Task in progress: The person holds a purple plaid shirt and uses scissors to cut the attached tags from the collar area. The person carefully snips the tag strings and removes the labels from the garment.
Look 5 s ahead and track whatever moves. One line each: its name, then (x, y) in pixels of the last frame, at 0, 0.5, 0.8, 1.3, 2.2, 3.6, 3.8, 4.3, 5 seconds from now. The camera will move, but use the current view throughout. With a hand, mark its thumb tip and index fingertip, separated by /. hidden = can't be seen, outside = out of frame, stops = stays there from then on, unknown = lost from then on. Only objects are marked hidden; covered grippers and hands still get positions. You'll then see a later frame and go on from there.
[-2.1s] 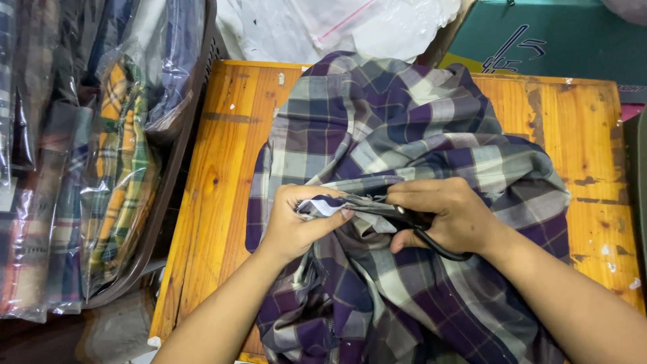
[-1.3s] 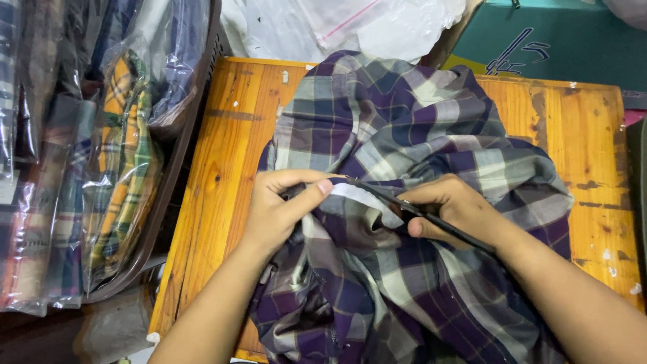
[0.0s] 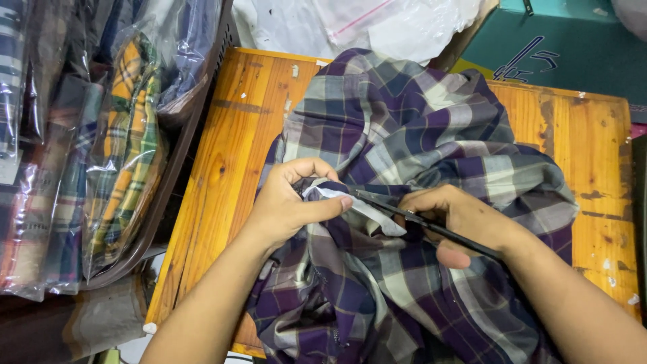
left hand: (345, 204)/(336, 186) (350, 197)/(338, 182) (353, 201)/(341, 184) (350, 204)/(340, 187) (351, 205)/(341, 188) (347, 214)/(345, 190) (343, 209)/(339, 204) (349, 214)/(339, 214) (353, 215)/(348, 213)
right hand: (453, 264)/(397, 233) (476, 245)/(409, 231) (452, 249)/(406, 233) (445, 249)/(413, 238) (428, 251)/(412, 243) (413, 273)/(412, 234) (407, 269)/(407, 218) (399, 216)/(418, 195) (425, 197)/(416, 190)

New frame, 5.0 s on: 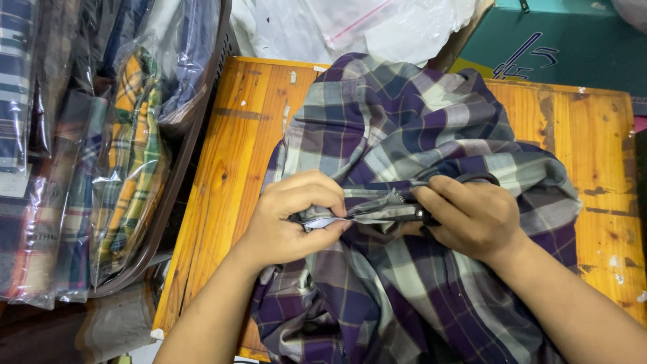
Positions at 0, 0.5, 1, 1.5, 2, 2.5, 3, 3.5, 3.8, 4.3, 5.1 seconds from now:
black scissors: (422, 213) (423, 208) (422, 204) (424, 209) (425, 205) (423, 208) (434, 224) (442, 223) (444, 230) (434, 235) (426, 238)
left hand: (350, 219)/(345, 217) (346, 204)/(342, 207) (346, 210)/(350, 198) (348, 213)/(352, 210) (346, 212)/(349, 208) (348, 217)/(352, 208) (351, 218)/(359, 208) (353, 214)/(364, 204) (358, 227)/(363, 211) (349, 227)/(361, 213) (358, 232)/(364, 221)
right hand: (423, 199)/(414, 193) (399, 210)/(418, 188) (398, 216)/(414, 189) (406, 205)/(418, 188) (410, 203)/(422, 187) (402, 217)/(412, 191) (454, 250)/(418, 236) (450, 240)/(416, 240) (441, 246)/(418, 252) (443, 255)/(415, 254) (455, 255)/(413, 261)

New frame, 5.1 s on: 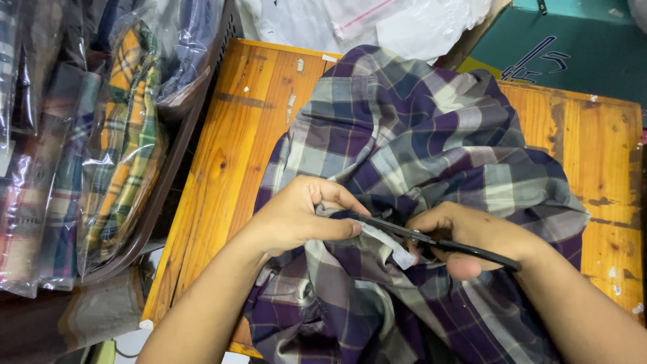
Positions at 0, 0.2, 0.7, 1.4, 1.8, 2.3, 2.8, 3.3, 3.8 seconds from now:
black scissors: (435, 242) (435, 241) (434, 240) (433, 243) (432, 244) (442, 239) (438, 233) (441, 228) (460, 229)
left hand: (363, 231)/(369, 220) (360, 228)/(369, 211) (360, 226)/(367, 211) (362, 232)/(369, 214) (364, 232)/(371, 216) (340, 231)/(348, 206) (355, 231)/(343, 191) (345, 230)/(344, 183) (344, 237)/(352, 184)
right hand: (470, 262)/(417, 264) (451, 272)/(416, 264) (435, 271)/(421, 262) (436, 291)/(423, 266) (438, 285)/(421, 264) (441, 292)/(431, 263) (430, 286)/(426, 257) (441, 275)/(431, 253) (495, 278)/(448, 251)

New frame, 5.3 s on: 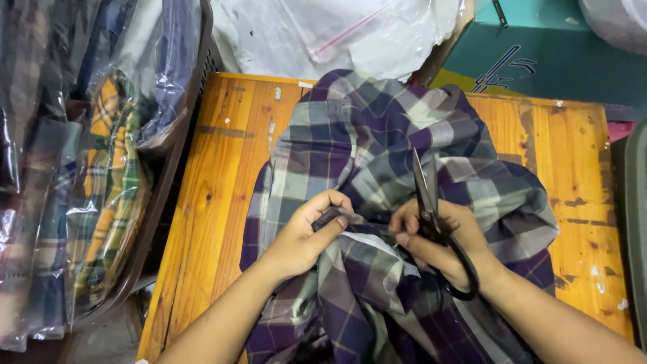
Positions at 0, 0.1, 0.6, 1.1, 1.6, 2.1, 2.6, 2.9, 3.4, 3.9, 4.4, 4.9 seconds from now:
black scissors: (433, 222) (430, 220) (442, 224) (454, 215) (435, 235) (434, 254) (433, 259) (430, 259) (429, 253) (422, 263) stops
left hand: (342, 217)/(351, 207) (343, 218)/(352, 208) (349, 220)/(353, 205) (359, 258)/(345, 217) (367, 271)/(333, 232) (364, 285)/(362, 242) (368, 250)/(364, 249) (368, 254)/(372, 252) (359, 237)/(369, 239) (370, 256)/(378, 262) (369, 258)/(373, 267) (372, 261)/(362, 274)
right hand: (397, 236)/(409, 231) (393, 237)/(407, 229) (403, 238)/(418, 232) (416, 227)/(430, 223) (392, 246)/(405, 242) (391, 256)/(407, 257) (387, 265)/(406, 262) (385, 261)/(402, 258) (386, 254)/(398, 256) (377, 261)/(394, 269) (387, 266)/(403, 272) (380, 269)/(406, 267)

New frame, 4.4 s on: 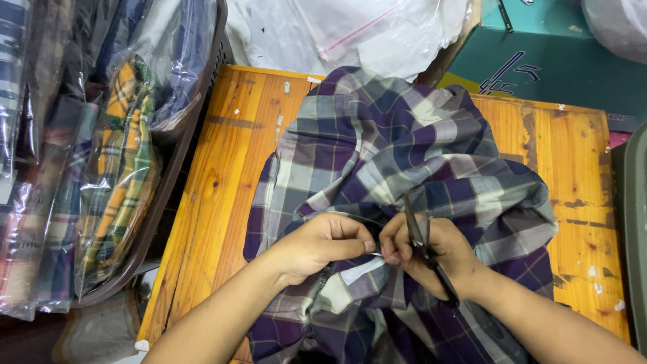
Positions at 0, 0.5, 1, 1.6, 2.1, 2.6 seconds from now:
black scissors: (425, 253) (426, 250) (436, 255) (425, 250) (433, 245) (442, 225)
left hand: (370, 247)/(374, 255) (373, 249)/(363, 261) (375, 242)/(371, 252) (374, 241)/(379, 242) (378, 246)/(383, 214) (375, 253)/(381, 229)
right hand: (388, 253)/(404, 259) (381, 255)/(406, 253) (394, 253)/(415, 262) (383, 246)/(405, 256) (389, 237)/(411, 252) (400, 220)/(423, 232)

